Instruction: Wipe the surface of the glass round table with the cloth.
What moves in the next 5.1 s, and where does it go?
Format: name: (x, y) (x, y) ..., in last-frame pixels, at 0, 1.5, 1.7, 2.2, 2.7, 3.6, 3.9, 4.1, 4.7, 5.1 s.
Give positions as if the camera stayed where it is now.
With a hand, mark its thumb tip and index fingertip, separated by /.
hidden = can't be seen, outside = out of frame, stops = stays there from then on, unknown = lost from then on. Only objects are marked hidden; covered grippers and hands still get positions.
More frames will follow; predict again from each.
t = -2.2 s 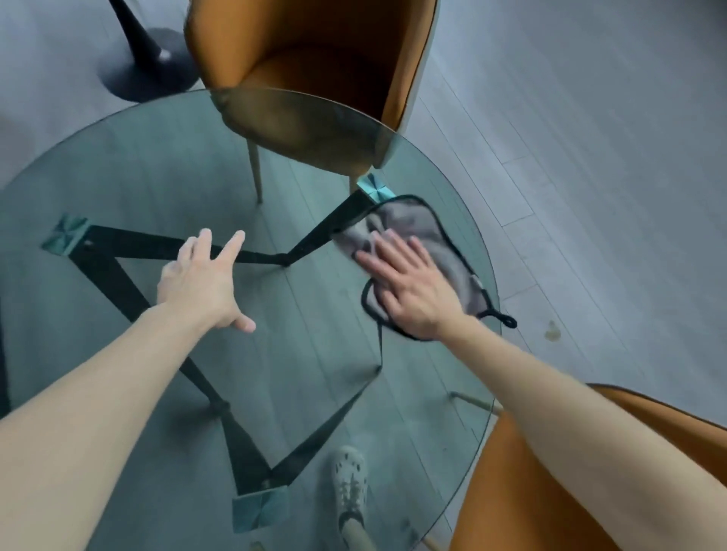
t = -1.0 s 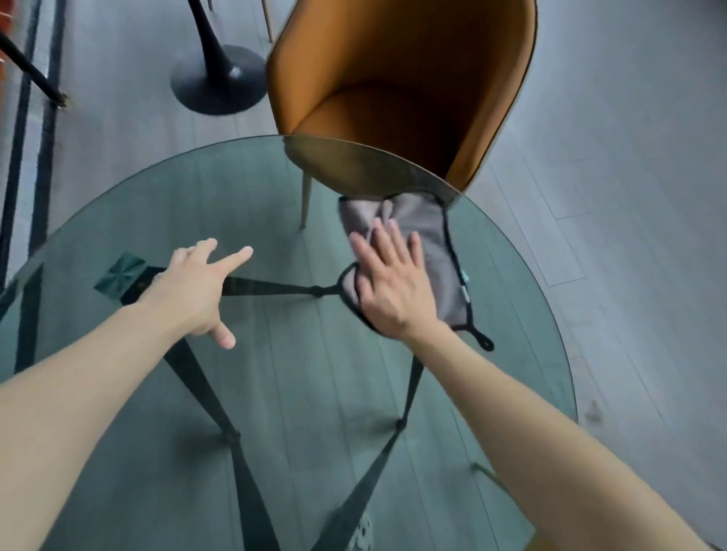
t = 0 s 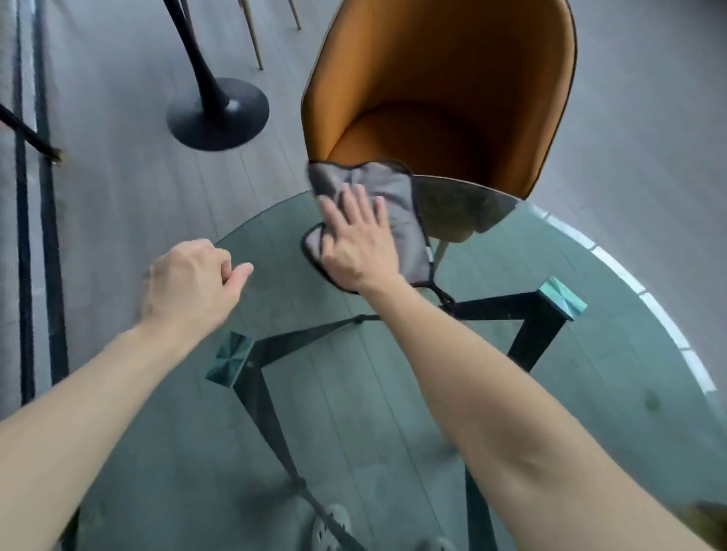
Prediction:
gray and red cleaning cloth with black trim: (368, 225) (443, 298) (213, 370) (564, 370) (608, 418) (425, 523) outside outside outside outside
left hand: (243, 263)/(217, 289) (319, 489)/(280, 455) outside/(212, 535) outside/(415, 526) outside outside outside outside outside outside
right hand: (325, 232)/(327, 195) (394, 296)/(402, 253) (165, 423)/(146, 379) (514, 365)/(512, 320) (552, 411)/(558, 359) outside/(351, 490) outside/(641, 482) outside/(673, 510) outside outside

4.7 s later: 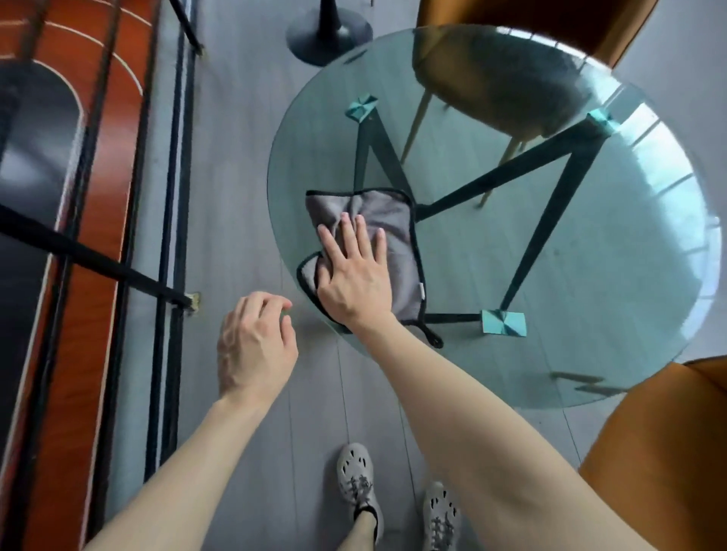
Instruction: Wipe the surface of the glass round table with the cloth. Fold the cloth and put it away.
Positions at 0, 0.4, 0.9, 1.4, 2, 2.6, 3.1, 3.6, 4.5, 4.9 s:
gray and red cleaning cloth with black trim: (366, 257) (395, 324) outside (603, 401) (431, 388) (419, 364) (318, 290) (301, 207) (368, 82) (427, 69)
left hand: (281, 322)/(284, 310) (322, 350)/(324, 334) (497, 411)/(499, 395) (472, 411)/(479, 401) (401, 397)/(388, 421) (396, 359)/(410, 362) (293, 260)/(297, 263) (294, 165)/(289, 182) (387, 67)/(375, 62) (456, 58)/(446, 58)
right hand: (324, 263)/(327, 229) (352, 345)/(344, 309) outside (616, 391)/(625, 365) (446, 376)/(462, 377) (457, 391)/(457, 391) (382, 314)/(387, 290) (323, 276)/(363, 279) (382, 104)/(388, 110) (409, 90)/(419, 99)

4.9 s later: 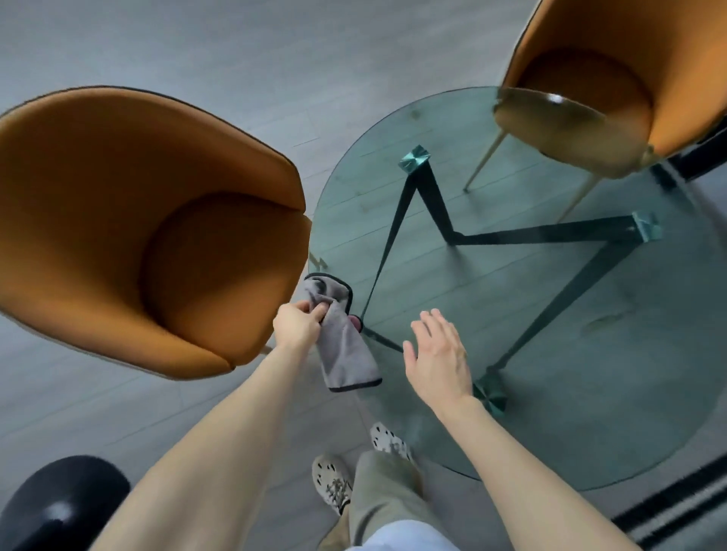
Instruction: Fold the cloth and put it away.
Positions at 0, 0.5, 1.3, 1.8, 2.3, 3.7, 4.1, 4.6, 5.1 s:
gray and red cleaning cloth with black trim: (342, 334) (330, 235) (409, 132) (481, 116) (535, 83) (659, 79) (562, 121) (578, 149) (660, 232)
left hand: (325, 302)/(322, 315) (325, 204)/(325, 218) (427, 109)/(416, 121) (503, 96)/(490, 108) (566, 64)/(547, 68) (573, 170)/(562, 139) (584, 183)/(564, 130) (590, 180)/(569, 123) (660, 218)/(661, 192)
right hand: (411, 347)/(419, 333) (378, 225)/(390, 200) (443, 188)/(451, 171) (492, 178)/(503, 167) (532, 160)/(545, 157) (682, 49)/(684, 49) (552, 104)/(552, 108) (581, 113)/(585, 135) (690, 196)/(665, 219)

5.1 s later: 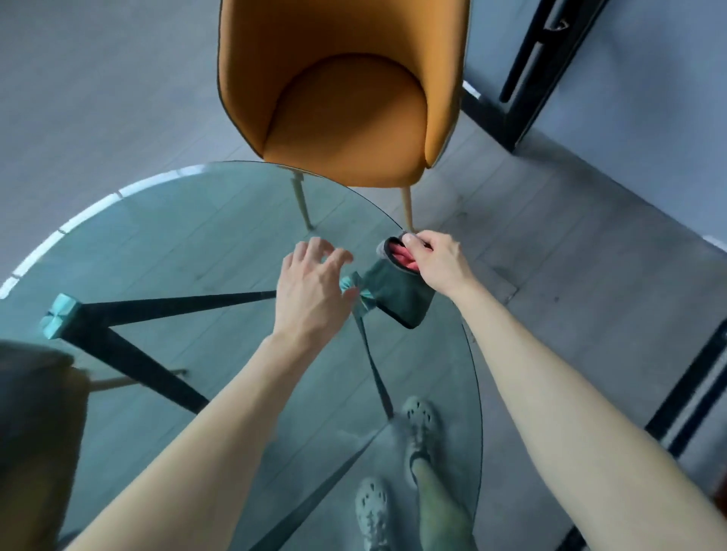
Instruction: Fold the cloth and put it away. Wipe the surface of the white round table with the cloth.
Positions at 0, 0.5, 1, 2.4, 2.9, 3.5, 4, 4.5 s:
gray and red cleaning cloth with black trim: (401, 279) (442, 388) (449, 455) outside outside outside hidden hidden
left hand: (358, 289)/(349, 256) (442, 433)/(428, 334) (441, 428)/(428, 338) outside outside unknown
right hand: (404, 234)/(409, 256) (464, 346)/(467, 370) (474, 435)/(480, 419) outside outside unknown

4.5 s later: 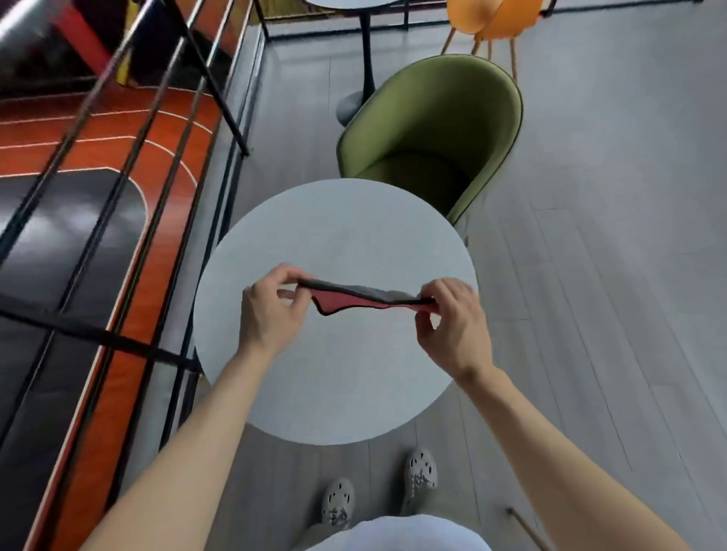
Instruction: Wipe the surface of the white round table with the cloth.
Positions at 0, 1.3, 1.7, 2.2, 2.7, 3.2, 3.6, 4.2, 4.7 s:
gray and red cleaning cloth with black trim: (363, 296) (388, 303) (340, 367) (316, 359) (371, 280) (402, 232) (309, 238) (268, 226) (330, 208)
left hand: (303, 288)/(312, 280) (273, 372)/(254, 313) (271, 371)/(254, 312) (271, 372)/(254, 315) (259, 312)/(240, 259) (260, 309)/(243, 249) (261, 307)/(245, 247) (260, 306)/(242, 250) (261, 304)/(242, 244)
right hand: (435, 313)/(429, 305) (356, 291)/(379, 269) (314, 377)/(316, 340) (290, 365)/(292, 331) (350, 280)/(360, 250) (382, 224)/(399, 207) (296, 244)/(288, 221) (250, 231)/(246, 215) (308, 206)/(317, 187)

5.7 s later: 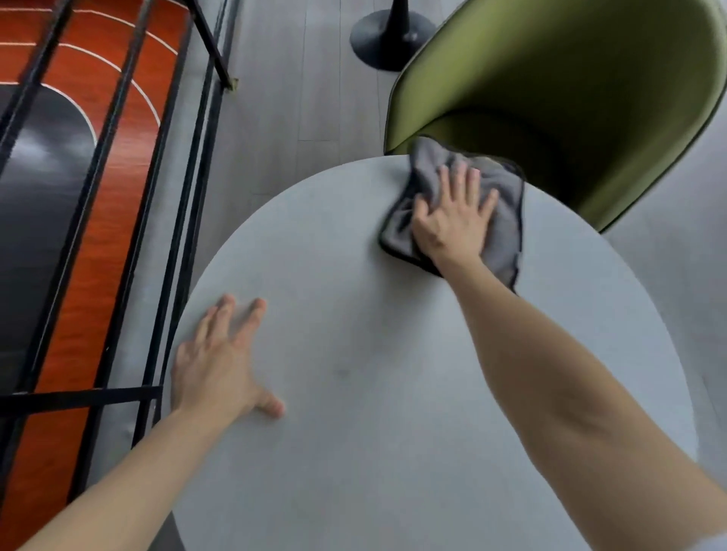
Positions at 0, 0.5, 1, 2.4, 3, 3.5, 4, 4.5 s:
gray and red cleaning cloth with black trim: (457, 214) (424, 215) (467, 253) (322, 313) (240, 325) (224, 388) (344, 366) (637, 412)
left hand: (298, 409)/(262, 285) (294, 412)/(258, 286) (300, 405)/(248, 310) outside/(256, 443) outside/(250, 452) outside/(244, 503) outside/(295, 524) (511, 524)/(491, 394)
right hand: (420, 197)/(445, 168) (395, 209)/(405, 173) (428, 240)/(452, 206) (277, 335)/(270, 290) (201, 364)/(180, 326) (194, 435)/(160, 400) (310, 396)/(296, 347) (599, 417)/(599, 365)

